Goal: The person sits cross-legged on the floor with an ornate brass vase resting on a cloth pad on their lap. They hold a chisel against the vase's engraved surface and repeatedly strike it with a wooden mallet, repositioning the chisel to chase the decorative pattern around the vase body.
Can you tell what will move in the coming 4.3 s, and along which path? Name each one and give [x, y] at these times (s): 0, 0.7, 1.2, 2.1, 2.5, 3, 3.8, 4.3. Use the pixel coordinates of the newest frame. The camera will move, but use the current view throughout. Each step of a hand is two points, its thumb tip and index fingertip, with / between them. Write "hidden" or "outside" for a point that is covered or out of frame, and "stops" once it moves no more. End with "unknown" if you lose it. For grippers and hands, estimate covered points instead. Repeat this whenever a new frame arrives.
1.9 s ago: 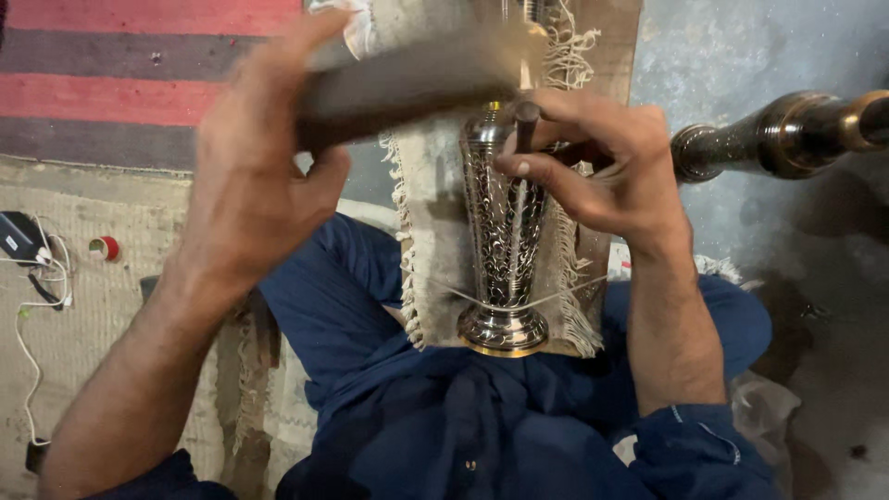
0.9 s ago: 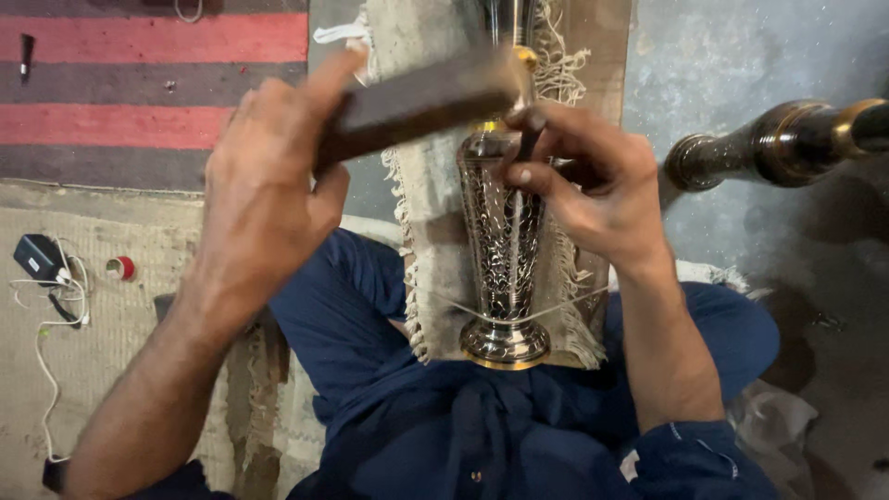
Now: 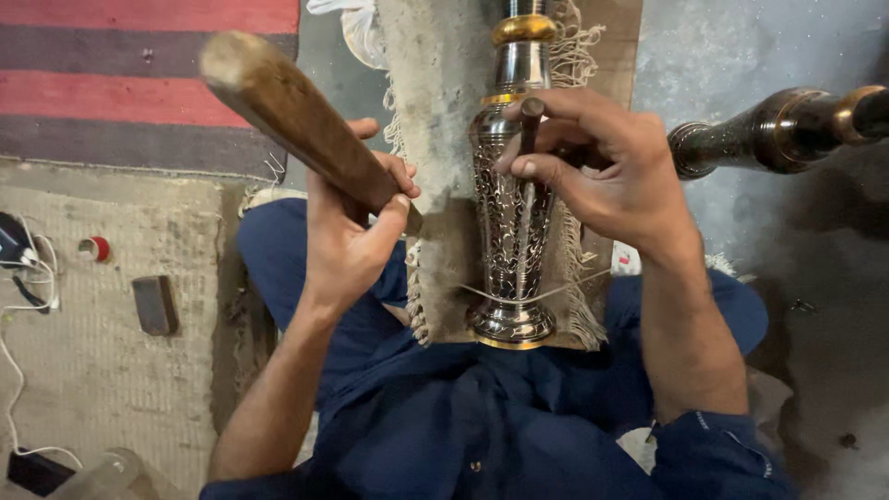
wooden mallet stick: [308, 125] [408, 116] [391, 122] [395, 117] [396, 117] [338, 71] [270, 138] [316, 166]
red-tipped metal chisel: [528, 133] [526, 136] [524, 136] [524, 137] [525, 138] [533, 122] [543, 129] [507, 156]
left hand: [401, 201]/[363, 133] [350, 190]/[362, 91] [329, 172]/[358, 80] [334, 164]/[335, 70] [331, 159]/[347, 69] [336, 148]/[321, 41] [366, 209]/[313, 137] [381, 232]/[342, 185]
right hand: [526, 165]/[525, 103] [521, 164]/[525, 102] [514, 165]/[516, 105] [516, 166]/[517, 104] [520, 164]/[513, 114] [522, 154]/[533, 93] [544, 149]/[538, 97] [516, 176]/[498, 132]

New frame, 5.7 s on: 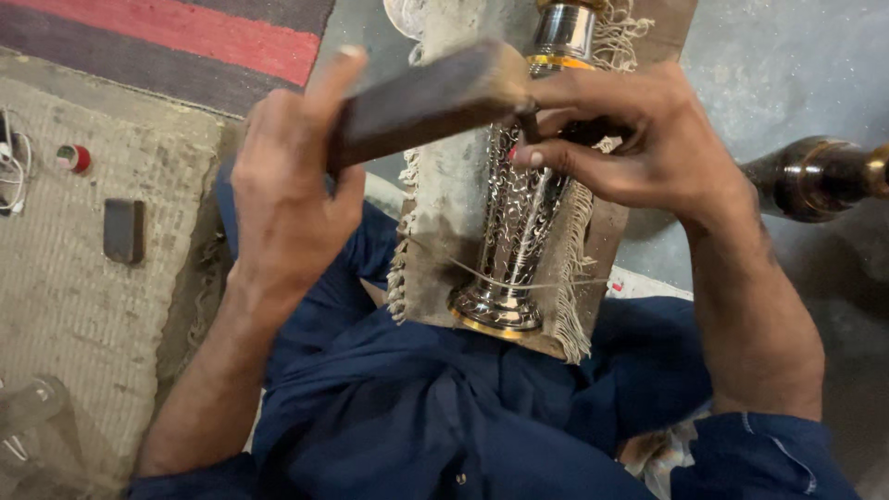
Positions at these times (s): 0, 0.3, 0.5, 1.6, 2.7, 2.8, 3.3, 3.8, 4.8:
wooden mallet stick: [403, 111] [331, 85] [339, 88] [406, 115] [349, 222] [349, 222] [349, 222] [379, 205] [369, 35]
red-tipped metal chisel: [528, 129] [527, 127] [528, 128] [526, 124] [707, 102] [676, 149] [652, 192] [556, 145] [566, 141]
engraved brass vase: [528, 174] [528, 174] [528, 174] [528, 174] [538, 152] [538, 159] [539, 157] [527, 174] [527, 174]
left hand: [345, 161]/[344, 76] [351, 149]/[293, 45] [350, 150]/[323, 63] [346, 154]/[333, 69] [510, 328]/[543, 312] [546, 349]/[580, 334] [513, 337]/[519, 338] [353, 246]/[358, 207] [343, 84]/outside
right hand: [532, 156]/[522, 97] [534, 161]/[519, 102] [534, 159]/[520, 105] [524, 147]/[520, 88] [684, 98]/[693, 100] [680, 142]/[679, 135] [630, 204]/[661, 175] [535, 159]/[561, 118] [546, 152]/[568, 123]

